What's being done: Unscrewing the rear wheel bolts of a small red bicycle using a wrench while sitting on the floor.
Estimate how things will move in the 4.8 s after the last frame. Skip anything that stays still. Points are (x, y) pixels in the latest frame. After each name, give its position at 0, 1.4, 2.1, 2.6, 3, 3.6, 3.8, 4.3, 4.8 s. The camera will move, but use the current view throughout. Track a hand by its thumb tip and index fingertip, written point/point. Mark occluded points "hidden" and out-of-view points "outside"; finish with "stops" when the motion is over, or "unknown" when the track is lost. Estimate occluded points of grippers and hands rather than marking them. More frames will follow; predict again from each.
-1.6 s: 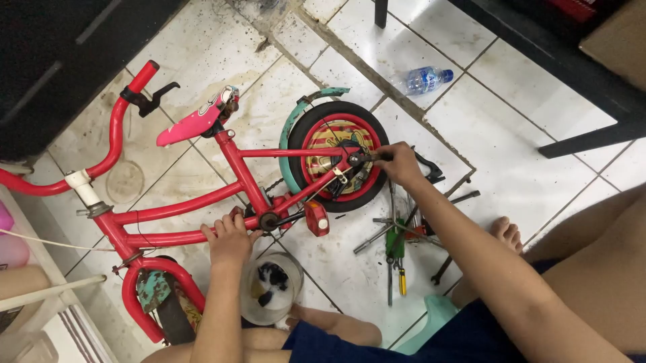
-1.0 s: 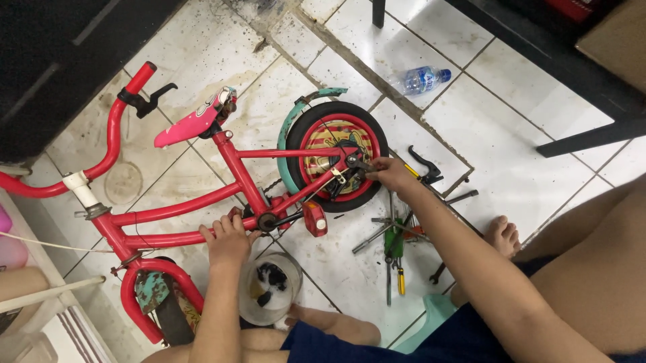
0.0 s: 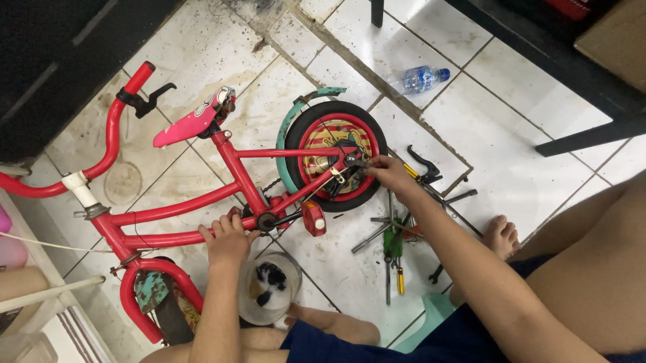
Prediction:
dark metal wrench: (373, 167) (369, 150) (327, 141) (317, 187) (318, 195) (366, 155) (367, 155) (367, 159) (368, 165)
right hand: (365, 173)/(367, 167) (375, 141)/(391, 141) (317, 146)/(319, 133) (322, 202)/(310, 194) (327, 205)/(315, 194) (372, 150)/(375, 144) (371, 151)/(375, 147) (371, 157)/(375, 155) (368, 162)/(371, 166)

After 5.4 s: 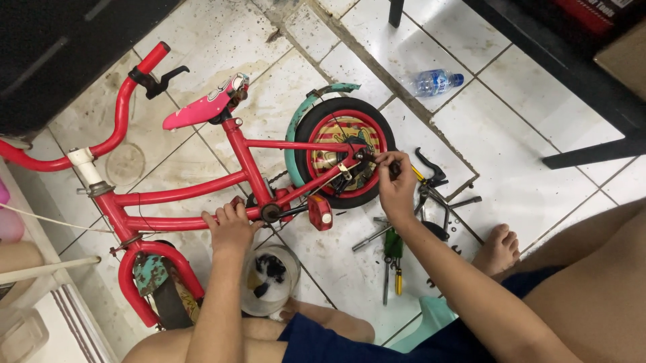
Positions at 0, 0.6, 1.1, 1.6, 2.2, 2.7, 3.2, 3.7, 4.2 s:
dark metal wrench: (384, 162) (384, 162) (387, 162) (388, 163) (374, 178) (366, 177) (366, 178) (367, 176) (376, 174)
right hand: (382, 163)/(386, 166) (385, 160)/(387, 163) (385, 159)/(388, 163) (394, 160)/(396, 158) (375, 176)/(368, 188) (365, 175)/(358, 186) (363, 176)/(359, 187) (364, 173)/(359, 185) (363, 175)/(368, 183)

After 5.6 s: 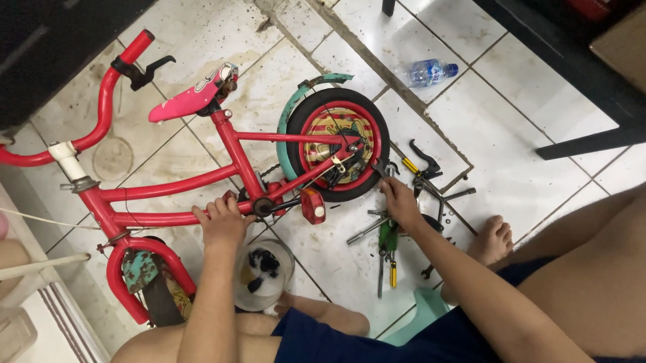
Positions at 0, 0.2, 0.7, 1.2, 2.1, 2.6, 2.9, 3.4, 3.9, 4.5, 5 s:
dark metal wrench: (383, 176) (380, 177) (351, 189) (350, 171) (359, 171) stops
right hand: (385, 184)/(379, 189) (377, 182)/(371, 186) (334, 188)/(340, 189) (344, 173)/(339, 182) (352, 172)/(353, 170) (350, 174)/(360, 162) (355, 172)/(360, 166) (352, 177)/(358, 169) (357, 174)/(358, 169) (356, 171)/(360, 164) (359, 167)/(360, 161)

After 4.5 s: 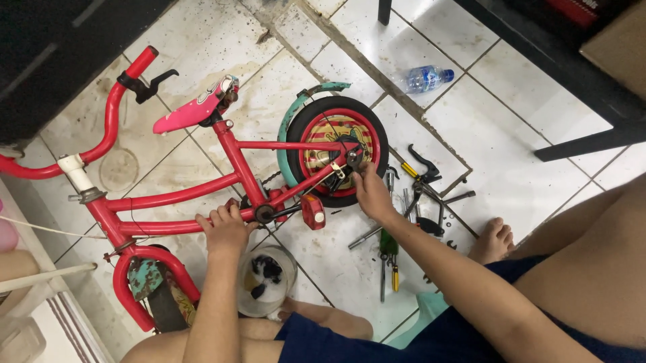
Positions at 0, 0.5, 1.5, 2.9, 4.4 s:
dark metal wrench: (359, 172) (361, 172) (363, 170) (363, 169) (353, 130)
right hand: (354, 175)/(358, 168) (357, 171)/(358, 165) (357, 167)/(359, 163) (354, 166)/(361, 161) (353, 136)/(349, 134)

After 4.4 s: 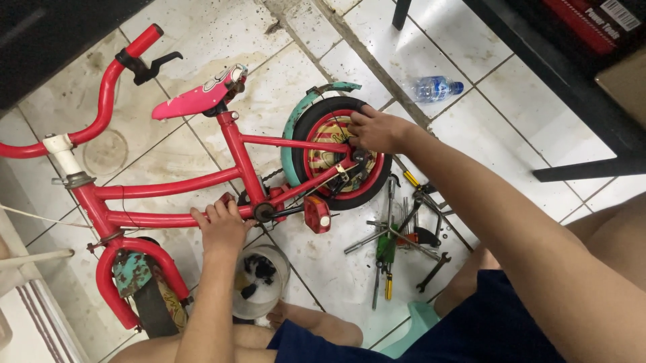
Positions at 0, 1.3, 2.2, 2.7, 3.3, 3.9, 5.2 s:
dark metal wrench: (361, 135) (381, 104) (362, 184) (360, 177) stops
right hand: (361, 141)/(356, 138) (375, 122)/(368, 119) (364, 173)/(352, 180) (360, 169)/(351, 175) (362, 167)/(354, 175) (361, 168)/(354, 174) (355, 174)/(352, 180)

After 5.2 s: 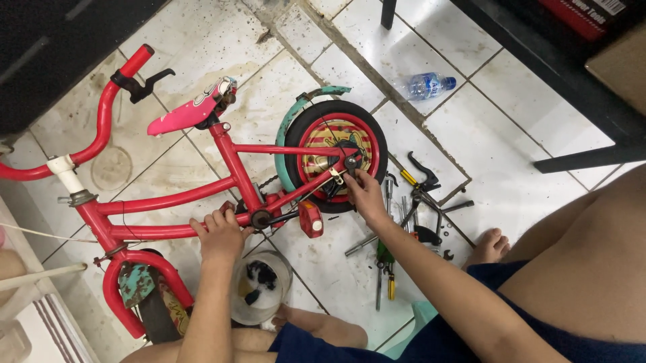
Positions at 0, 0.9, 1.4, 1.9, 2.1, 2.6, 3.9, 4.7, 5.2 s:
dark metal wrench: (352, 179) (357, 178) (359, 178) (358, 177) (358, 176) (360, 177) (369, 144) (342, 133) (378, 145)
right hand: (346, 176)/(344, 181) (346, 176)/(345, 178) (345, 177)/(347, 178) (346, 177)/(347, 179) (346, 175)/(346, 180) (348, 174)/(349, 177) (363, 160)/(362, 150) (350, 141)/(351, 142) (365, 145)/(366, 151)

